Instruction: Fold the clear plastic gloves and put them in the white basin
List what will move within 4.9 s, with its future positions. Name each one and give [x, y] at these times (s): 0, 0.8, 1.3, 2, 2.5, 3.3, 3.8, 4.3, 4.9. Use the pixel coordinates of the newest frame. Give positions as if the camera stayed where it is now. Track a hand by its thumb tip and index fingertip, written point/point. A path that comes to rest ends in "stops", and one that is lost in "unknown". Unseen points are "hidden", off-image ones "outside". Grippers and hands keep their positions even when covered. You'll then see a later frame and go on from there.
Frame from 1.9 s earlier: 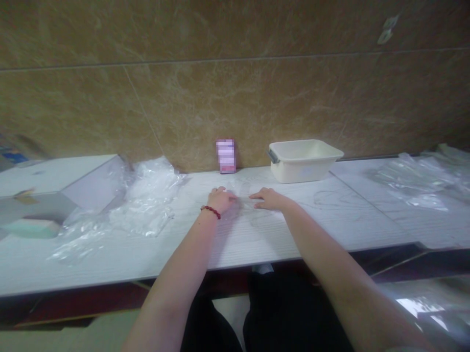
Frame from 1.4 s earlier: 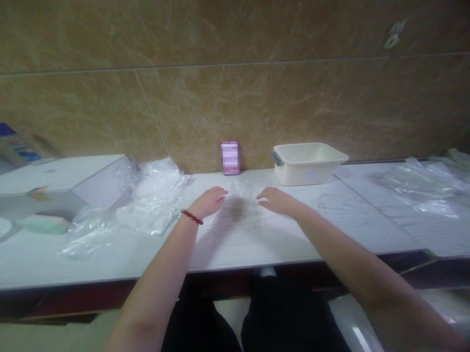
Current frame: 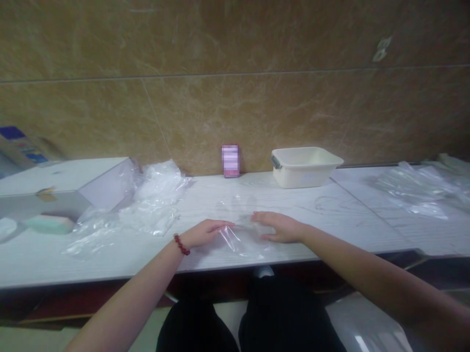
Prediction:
clear plastic glove: [242, 228] [241, 206] [240, 208] [242, 209] [243, 208] [248, 209] [245, 209] [242, 208] [247, 210]
left hand: [227, 230]/[236, 226] [225, 206]/[224, 208] [224, 206]/[220, 198] [226, 203]/[225, 195] [228, 204]/[227, 196] [243, 216]/[243, 206] [252, 227]/[250, 207] [253, 226]/[252, 208] [248, 206]/[247, 197]
right hand: [265, 238]/[252, 221] [257, 207]/[257, 208] [257, 206]/[258, 197] [262, 202]/[258, 196] [258, 200]/[259, 194] [261, 201]/[259, 198] [255, 211]/[250, 204] [248, 208]/[243, 200] [251, 209]/[248, 198]

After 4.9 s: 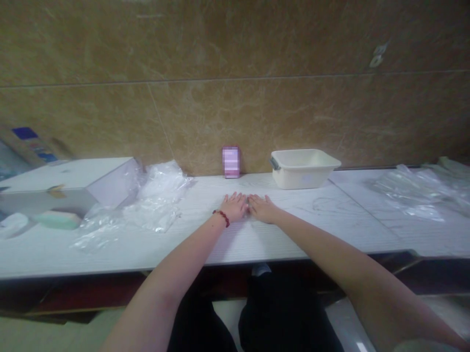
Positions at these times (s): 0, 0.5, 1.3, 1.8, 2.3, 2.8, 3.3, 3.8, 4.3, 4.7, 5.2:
clear plastic glove: [246, 210] [246, 208] [247, 213] [233, 208] [227, 216] [229, 214] [230, 217] [231, 213] [227, 208] [226, 210] [229, 218]
left hand: [247, 207]/[246, 198] [240, 214]/[232, 195] [253, 225]/[251, 209] [223, 194]/[232, 194] [217, 210]/[223, 204] [218, 208]/[222, 201] [213, 202]/[221, 202] [219, 212]/[222, 207] [216, 210]/[218, 201] [218, 217]/[218, 203] [221, 227]/[221, 212]
right hand: [250, 209]/[247, 199] [254, 214]/[253, 198] [260, 218]/[259, 218] [255, 188]/[242, 199] [236, 210]/[233, 208] [242, 209]/[238, 203] [249, 211]/[245, 211] [242, 206]/[244, 197] [233, 214]/[237, 203] [234, 214]/[240, 200] [240, 216]/[244, 207]

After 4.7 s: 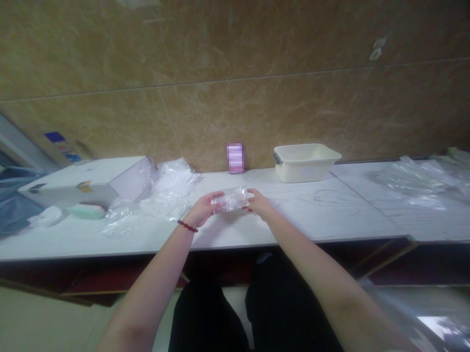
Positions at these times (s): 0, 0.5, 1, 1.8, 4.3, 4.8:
clear plastic glove: [232, 200] [235, 207] [223, 213] [241, 212] [299, 159] hidden
left hand: [225, 206]/[224, 193] [227, 215]/[227, 203] [230, 217]/[232, 206] [223, 212]/[236, 197] [206, 221]/[207, 217] [206, 221]/[207, 217]
right hand: [239, 203]/[244, 192] [245, 206]/[248, 198] [226, 208]/[222, 203] [238, 205]/[233, 197] [307, 157]/[309, 159] unknown

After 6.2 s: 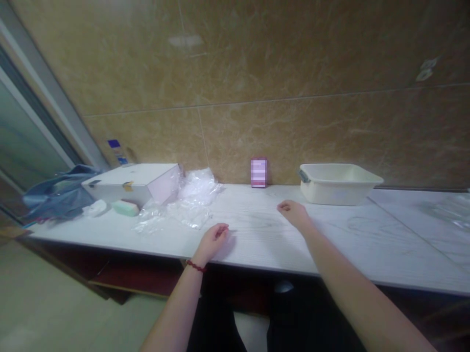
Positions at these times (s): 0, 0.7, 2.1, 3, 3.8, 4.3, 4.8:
clear plastic glove: hidden hidden [185, 208] [208, 205] [237, 215] [239, 217] [241, 213]
left hand: [227, 232]/[229, 228] [196, 216]/[197, 214] [180, 200]/[178, 200] [210, 203]/[213, 190] [229, 221]/[233, 195] [226, 214]/[225, 217] [223, 197]/[222, 201]
right hand: [280, 209]/[280, 209] [279, 214]/[278, 215] [278, 214]/[278, 214] [267, 204]/[265, 201] [245, 202]/[247, 205] [251, 198]/[252, 200] [255, 197]/[256, 202]

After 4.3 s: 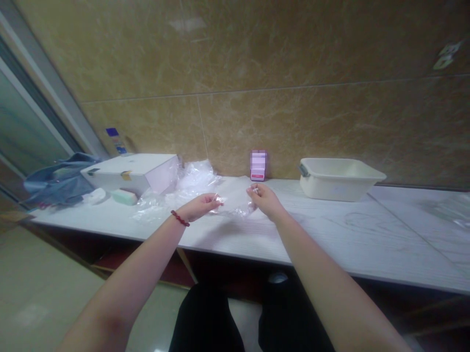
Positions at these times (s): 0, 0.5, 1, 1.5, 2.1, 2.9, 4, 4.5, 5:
clear plastic glove: [235, 208] [237, 204] [240, 197] [242, 190] [256, 191] [257, 162] [262, 215] [255, 211] [255, 207]
left hand: [222, 205]/[221, 208] [219, 188]/[218, 192] [224, 181]/[224, 185] [236, 186]/[234, 185] [233, 196]/[230, 198] [244, 162]/[242, 162] [262, 231]/[261, 225] [282, 255]/[279, 233] [277, 248]/[278, 228]
right hand: [248, 190]/[249, 192] [252, 189]/[253, 194] [256, 182]/[255, 189] [256, 182]/[258, 185] [267, 182]/[268, 184] [270, 153]/[265, 156] [281, 236]/[270, 221] [256, 214]/[249, 206] [269, 187]/[268, 181]

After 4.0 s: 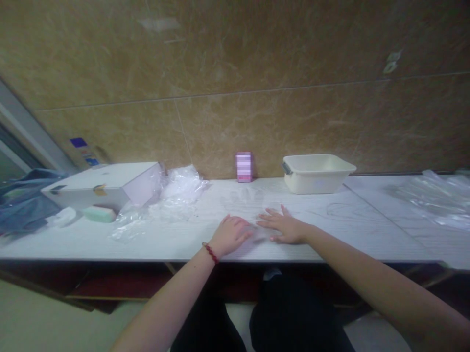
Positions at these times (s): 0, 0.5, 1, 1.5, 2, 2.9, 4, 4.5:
clear plastic glove: [251, 217] [244, 214] [243, 210] [250, 214] [247, 212] [259, 213] stops
left hand: [251, 234]/[251, 227] [272, 254]/[269, 233] [267, 248]/[267, 228] [251, 216]/[254, 207] [228, 201]/[225, 194] [262, 214]/[266, 211] [258, 206]/[258, 202] [254, 210]/[256, 205]
right hand: [270, 236]/[259, 222] [246, 216]/[238, 209] [256, 187]/[255, 182] [252, 221]/[253, 208] [258, 210]/[257, 201] [273, 205]/[273, 203] [267, 205]/[266, 204] [268, 214]/[265, 209]

